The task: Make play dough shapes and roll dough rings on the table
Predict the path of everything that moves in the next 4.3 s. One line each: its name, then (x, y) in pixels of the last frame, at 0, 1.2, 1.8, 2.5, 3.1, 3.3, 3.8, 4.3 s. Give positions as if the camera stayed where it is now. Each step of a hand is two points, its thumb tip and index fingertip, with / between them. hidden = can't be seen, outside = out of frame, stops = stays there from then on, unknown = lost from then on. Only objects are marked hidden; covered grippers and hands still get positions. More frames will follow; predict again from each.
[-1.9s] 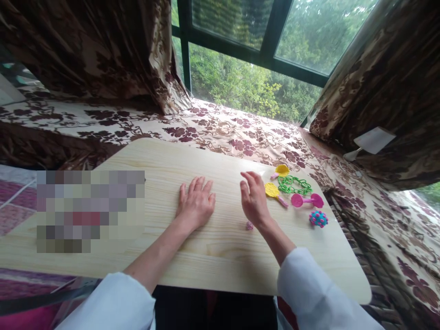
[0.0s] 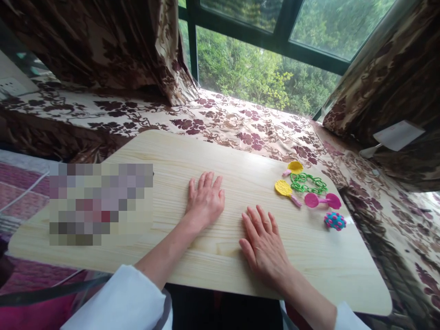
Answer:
small pink play dough piece: (267, 236) (267, 236) (267, 236) (267, 236) (267, 236) (267, 236) (281, 245) (290, 255)
left hand: (223, 191)/(222, 177) (224, 191)/(223, 177) (224, 192)/(223, 177) (224, 191)/(223, 177) (222, 186)/(220, 179) (224, 189)/(222, 182) (224, 189)/(224, 183) (223, 191)/(223, 187)
right hand: (243, 237)/(243, 213) (239, 212)/(241, 194) (252, 212)/(253, 196) (255, 236)/(256, 213) (286, 209)/(277, 203) (272, 233)/(264, 223) (274, 235)/(269, 234) (283, 245)/(277, 244)

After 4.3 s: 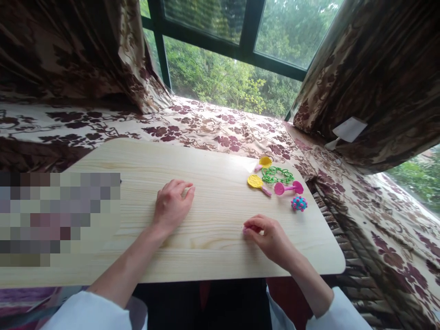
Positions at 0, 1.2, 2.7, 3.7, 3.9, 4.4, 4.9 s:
small pink play dough piece: (245, 230) hidden (236, 173) hidden hidden hidden hidden
left hand: (194, 189)/(194, 186) (207, 218)/(212, 211) (232, 172)/(235, 177) (231, 171)/(249, 169) (222, 167)/(240, 163) (223, 169)/(239, 163) (228, 171)/(246, 169)
right hand: (250, 229)/(246, 229) (243, 226)/(240, 229) (233, 177)/(231, 176) (237, 166)/(242, 153) (221, 171)/(228, 153) (219, 171)/(226, 154) (230, 167)/(237, 153)

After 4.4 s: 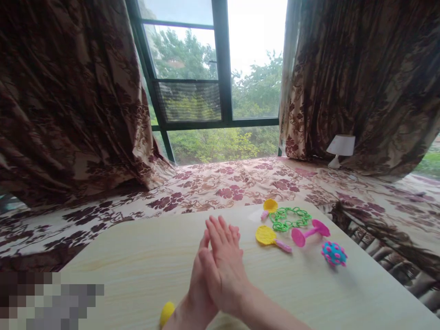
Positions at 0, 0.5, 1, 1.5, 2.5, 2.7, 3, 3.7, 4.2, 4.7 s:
small pink play dough piece: hidden hidden hidden hidden (274, 318) outside stops
left hand: (214, 237)/(233, 223) (221, 238)/(244, 227) (217, 237)/(237, 224) (215, 235)/(232, 222) (210, 283)/(208, 262) outside/(169, 309) outside/(150, 322) outside outside outside
right hand: (211, 242)/(217, 215) (225, 230)/(230, 209) (219, 237)/(226, 215) (209, 248)/(213, 223) (278, 314)/(275, 317) outside/(281, 320) (234, 293)/(235, 259) outside/(255, 304) outside/(256, 305) outside

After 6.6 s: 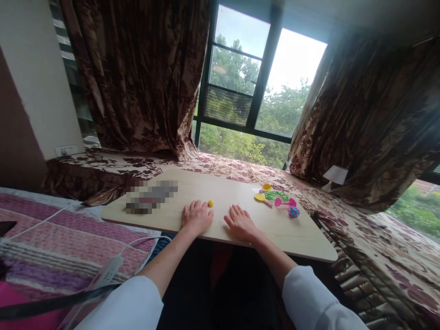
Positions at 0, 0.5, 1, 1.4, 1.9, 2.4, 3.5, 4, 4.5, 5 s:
small pink play dough piece: (258, 208) (258, 208) (253, 208) (249, 208) (244, 209) (247, 212) hidden hidden hidden hidden
right hand: (225, 217)/(230, 208) (232, 194)/(230, 194) (239, 221)/(240, 212) (239, 212)/(239, 207) (245, 208)/(243, 208) (249, 212)/(248, 213) (247, 207)/(251, 199) (246, 211)/(250, 202) (242, 205)/(246, 196) (239, 203)/(244, 197)

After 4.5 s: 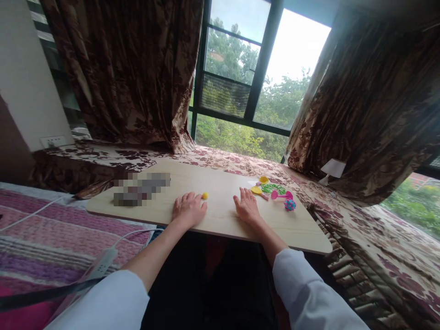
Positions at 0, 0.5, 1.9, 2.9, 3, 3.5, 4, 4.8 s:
left hand: (205, 203)/(203, 197) (206, 203)/(203, 198) (218, 209)/(218, 198) (219, 211)/(217, 199) stops
right hand: (236, 197)/(242, 189) (234, 196)/(240, 189) (232, 202)/(239, 195) (231, 209)/(239, 199) (232, 212)/(239, 202) (238, 192)/(243, 188) (247, 195)/(252, 188) (244, 204)/(248, 194)

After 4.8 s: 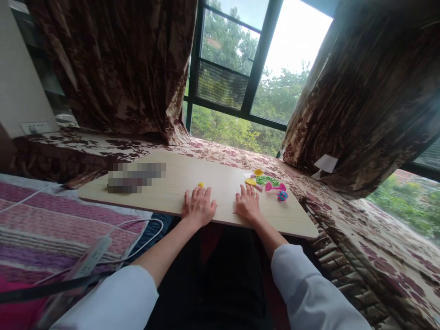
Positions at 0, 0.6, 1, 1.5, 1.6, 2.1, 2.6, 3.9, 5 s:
right hand: (239, 194)/(243, 185) (236, 191)/(241, 181) (235, 192)/(241, 184) (233, 201)/(238, 192) (233, 197)/(238, 189) (229, 202)/(235, 192) (228, 191)/(234, 183) (227, 188)/(232, 181) (225, 194)/(232, 187)

